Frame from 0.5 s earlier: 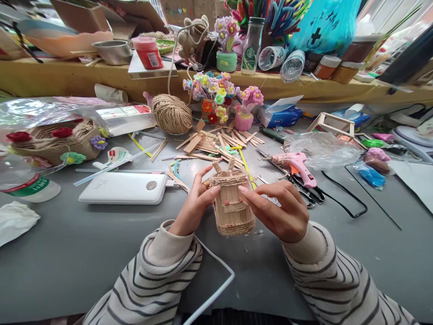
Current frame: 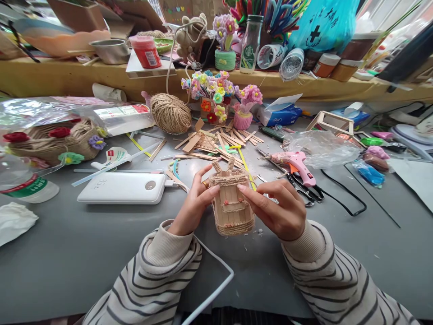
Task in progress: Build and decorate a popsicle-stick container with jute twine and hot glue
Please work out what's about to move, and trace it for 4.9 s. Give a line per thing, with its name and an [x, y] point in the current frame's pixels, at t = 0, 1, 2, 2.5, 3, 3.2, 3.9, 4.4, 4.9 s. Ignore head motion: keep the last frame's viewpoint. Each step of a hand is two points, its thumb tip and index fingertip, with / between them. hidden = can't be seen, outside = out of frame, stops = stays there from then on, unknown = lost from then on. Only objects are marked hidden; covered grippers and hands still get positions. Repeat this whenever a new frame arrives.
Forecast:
popsicle-stick container with jute twine trim: [232, 204] [233, 212] [234, 215] [233, 214] [234, 211] [234, 209] [231, 210] [230, 208] [234, 207]
left hand: [219, 184]/[213, 166] [222, 186]/[220, 170] [222, 188]/[222, 170] [222, 187]/[221, 170] [220, 185]/[220, 169] [219, 187]/[218, 169] [221, 187]/[216, 168] [221, 186]/[214, 164] [228, 192]/[214, 160]
right hand: [249, 196]/[241, 190] [250, 231]/[237, 192] [255, 233]/[240, 194] [257, 230]/[244, 192] [257, 224]/[244, 189] [255, 221]/[244, 189] [251, 228]/[241, 193] [250, 193]/[252, 174] [245, 194]/[247, 181]

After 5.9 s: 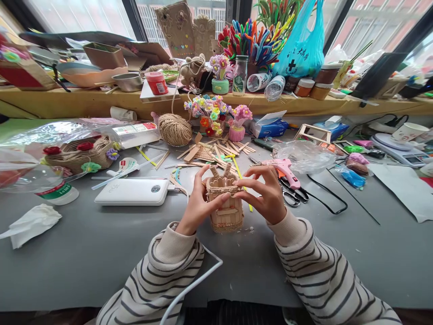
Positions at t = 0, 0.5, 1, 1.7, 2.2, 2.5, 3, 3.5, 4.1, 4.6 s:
popsicle-stick container with jute twine trim: [225, 204] [225, 208] [223, 208] [224, 209] [222, 211] [223, 211] [221, 217] stops
left hand: [230, 192]/[210, 166] [224, 191]/[213, 169] [220, 190]/[212, 170] [220, 189]/[212, 171] [209, 185]/[216, 172] [208, 185]/[217, 173] [206, 185]/[219, 175] stops
right hand: [235, 193]/[236, 185] [233, 192]/[232, 185] [240, 190]/[239, 185] [240, 190]/[239, 188] [242, 188]/[240, 186] [239, 190]/[238, 187] [248, 185]/[246, 181] [247, 193]/[245, 190] [246, 190]/[242, 189] [247, 187]/[244, 187]

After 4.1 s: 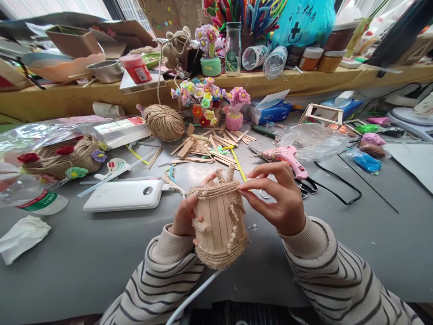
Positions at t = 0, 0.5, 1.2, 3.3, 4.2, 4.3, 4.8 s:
popsicle-stick container with jute twine trim: [219, 226] [221, 225] [216, 232] [214, 227] [224, 210] [225, 210] [228, 208]
right hand: [245, 189]/[240, 189] [246, 186]/[242, 186] [246, 189]/[242, 185] [239, 182]/[235, 180] [240, 183]/[228, 175] [241, 182]/[229, 176] [246, 181]/[236, 177]

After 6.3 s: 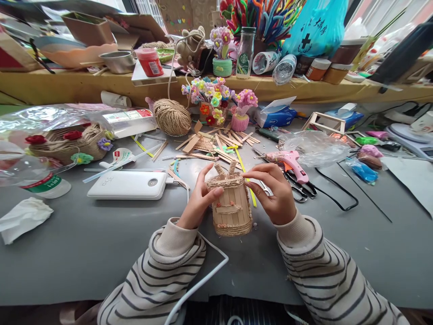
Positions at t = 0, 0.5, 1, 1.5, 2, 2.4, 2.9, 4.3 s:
popsicle-stick container with jute twine trim: [230, 206] [228, 207] [226, 208] [225, 207] [190, 187] [158, 183] [129, 183] [220, 185]
left hand: [222, 187]/[214, 164] [224, 190]/[215, 164] [220, 192]/[214, 163] [217, 192]/[213, 162] [191, 187]/[160, 147] [180, 196]/[109, 142] [156, 200]/[57, 145] [223, 192]/[198, 142]
right hand: [250, 182]/[242, 176] [248, 185]/[240, 177] [247, 187]/[241, 178] [247, 187]/[244, 183] [259, 175]/[253, 173] [250, 178]/[245, 177] [252, 177]/[247, 178] [283, 164]/[290, 164]

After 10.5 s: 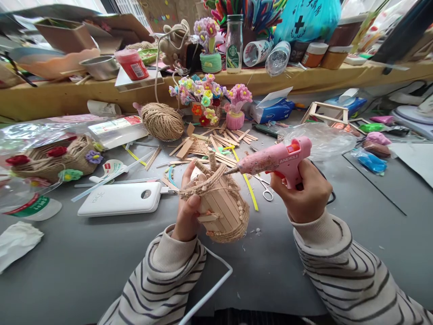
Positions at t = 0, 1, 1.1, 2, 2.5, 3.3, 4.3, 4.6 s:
popsicle-stick container with jute twine trim: [220, 207] [219, 207] [219, 207] [219, 206] [219, 206] [208, 203] [214, 205] [213, 207]
left hand: [197, 193]/[195, 161] [197, 191]/[195, 159] [196, 192]/[195, 158] [195, 191]/[195, 159] [195, 190]/[196, 159] [168, 189]/[190, 163] [182, 185]/[197, 163] [186, 184]/[198, 163]
right hand: [276, 171]/[289, 183] [276, 170]/[289, 180] [276, 169]/[289, 180] [276, 168]/[288, 179] [276, 167]/[285, 175] [272, 168]/[285, 172] [249, 185]/[248, 182] [236, 195]/[234, 191]

